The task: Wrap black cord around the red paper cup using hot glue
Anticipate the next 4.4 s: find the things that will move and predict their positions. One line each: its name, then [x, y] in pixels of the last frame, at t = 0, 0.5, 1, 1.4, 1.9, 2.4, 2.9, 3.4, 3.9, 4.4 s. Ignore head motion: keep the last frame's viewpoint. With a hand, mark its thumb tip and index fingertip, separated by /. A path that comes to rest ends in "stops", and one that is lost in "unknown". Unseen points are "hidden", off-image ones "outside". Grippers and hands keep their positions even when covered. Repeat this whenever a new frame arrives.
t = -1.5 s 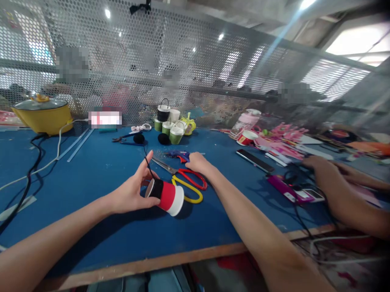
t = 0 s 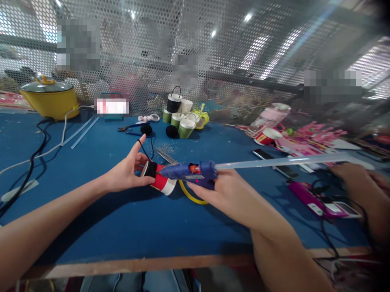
blue hot glue gun: [193, 173] [195, 171] [196, 169] [197, 169] [197, 167] [195, 166] [193, 174] [194, 173] [190, 163] [191, 143]
left hand: [155, 179]/[144, 134] [155, 180]/[146, 134] [154, 183]/[148, 135] [153, 185]/[151, 136] [153, 187]/[152, 137] [153, 186]/[152, 137] stops
right hand: [190, 180]/[207, 195] [190, 181]/[208, 196] [190, 178]/[203, 193] [190, 178]/[200, 190] [190, 175]/[198, 185] [189, 175]/[193, 182] [190, 183]/[198, 196] [190, 182]/[199, 196] [187, 171]/[192, 179] [189, 146]/[192, 156]

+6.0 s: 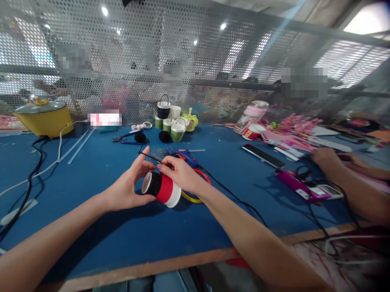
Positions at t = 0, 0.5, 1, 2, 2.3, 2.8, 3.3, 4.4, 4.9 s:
red and white paper cup: [163, 189] [164, 191] [162, 190] [161, 194] [160, 195] [165, 198] [161, 190] [154, 180] [154, 180]
blue hot glue gun: [182, 154] [182, 154] [182, 154] [182, 154] [182, 154] [182, 154] [182, 154] [183, 167] [180, 169]
black cord: [152, 157] [153, 158] [152, 159] [151, 162] [150, 164] [148, 169] [139, 175] [131, 165] [132, 165]
left hand: [154, 195]/[149, 147] [156, 201]/[148, 148] [158, 193]/[148, 150] [158, 189]/[151, 154] [157, 187]/[150, 157] [158, 195]/[158, 170] [155, 190]/[149, 149] [147, 179]/[140, 144] [148, 180]/[141, 145]
right hand: [157, 165]/[162, 171] [160, 167]/[164, 172] [158, 168]/[163, 173] [155, 172]/[161, 178] [154, 175]/[157, 180] [141, 162]/[144, 165] [185, 149]/[186, 151] [179, 176]/[181, 182] [179, 177]/[185, 189]

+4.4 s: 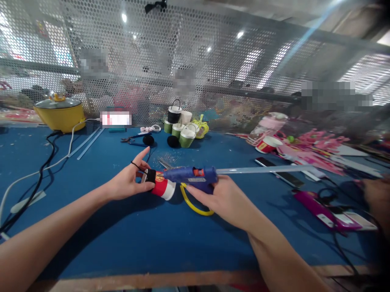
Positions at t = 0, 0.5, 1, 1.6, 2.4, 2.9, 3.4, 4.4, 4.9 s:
blue hot glue gun: [194, 176] [190, 178] [190, 179] [193, 179] [191, 180] [192, 179] [190, 173] [190, 179] [190, 167]
left hand: [153, 183]/[149, 147] [154, 184]/[149, 148] [154, 185]/[152, 147] [153, 189]/[154, 148] stops
right hand: [188, 185]/[189, 191] [188, 186]/[193, 199] [188, 188]/[194, 200] [189, 186]/[191, 196] [188, 188]/[193, 200] [189, 187]/[196, 201] [187, 181]/[195, 191] [187, 188]/[189, 196] [185, 176]/[192, 183]

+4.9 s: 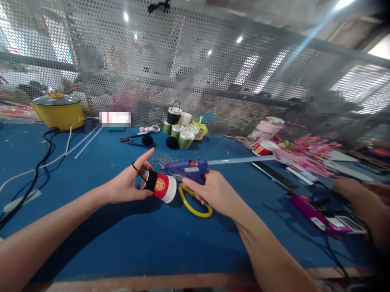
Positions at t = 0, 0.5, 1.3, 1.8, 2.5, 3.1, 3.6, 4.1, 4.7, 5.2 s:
red and white paper cup: [160, 186] [160, 190] [163, 196] [166, 199] [165, 197] [163, 201] [164, 198] [162, 200] [167, 208] [167, 201]
blue hot glue gun: [190, 169] [186, 158] [187, 163] stops
black cord: [139, 172] [141, 171] [160, 161] [165, 167] [162, 166] [156, 166] [156, 167] [155, 167] [146, 165] [145, 179]
left hand: [151, 191]/[153, 149] [153, 191]/[153, 149] [156, 200]/[160, 159] [155, 204]/[163, 161] [155, 203]/[162, 158] [160, 192]/[157, 167] [159, 195]/[159, 161] [158, 194]/[156, 162] [162, 206]/[164, 181] [160, 200]/[158, 154]
right hand: [183, 178]/[191, 184] [187, 159]/[191, 167] [160, 166]/[164, 173] [159, 171]/[171, 180] [159, 171]/[168, 180] [157, 175]/[166, 184] [159, 172]/[168, 181] [157, 174]/[164, 182] [134, 148]/[140, 153] [186, 164]/[189, 167]

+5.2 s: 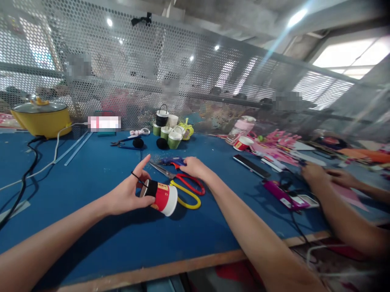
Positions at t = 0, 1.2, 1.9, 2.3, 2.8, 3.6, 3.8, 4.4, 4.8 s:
red and white paper cup: [160, 197] [152, 187] stops
blue hot glue gun: [175, 162] [179, 173] [179, 175] [180, 172] [181, 171] [181, 174] [182, 171] [181, 171] [181, 179]
black cord: [139, 178] [131, 169] [131, 170] [132, 171] stops
left hand: [154, 197]/[149, 155] [146, 184]/[141, 151] [147, 184]/[141, 151] [146, 189]/[143, 151] [145, 193]/[148, 152] stops
right hand: [176, 163]/[179, 165] [176, 183]/[175, 189] [176, 185]/[181, 194] [177, 180]/[178, 186] [178, 181]/[176, 185] [177, 183]/[175, 189] [178, 179]/[178, 185] [178, 180]/[175, 183] [178, 188]/[178, 197]

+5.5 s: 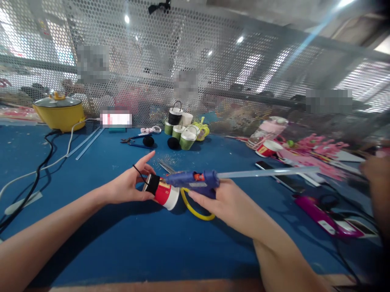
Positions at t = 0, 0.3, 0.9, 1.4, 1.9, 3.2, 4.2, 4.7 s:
red and white paper cup: [161, 192] [162, 191] [163, 191] [165, 195] [168, 200] [166, 196] [163, 200] [169, 209]
blue hot glue gun: [196, 180] [199, 158] hidden hidden [192, 165] [192, 165] [192, 165] hidden
black cord: [140, 174] [140, 173] [142, 173] [159, 161] [169, 162] [160, 163] [155, 167] [150, 172]
left hand: [154, 196]/[156, 151] [155, 196]/[155, 150] [155, 195]/[154, 150] [156, 199]/[156, 154] [158, 204]/[163, 157] [159, 196]/[161, 162] [161, 194]/[155, 173] [161, 208]/[166, 184]
right hand: [190, 189]/[190, 196] [192, 166]/[199, 173] [170, 167]/[170, 167] [162, 170]/[166, 175] [165, 172]/[171, 179] [167, 174]/[171, 182] [164, 178]/[165, 184] [141, 158]/[147, 163]

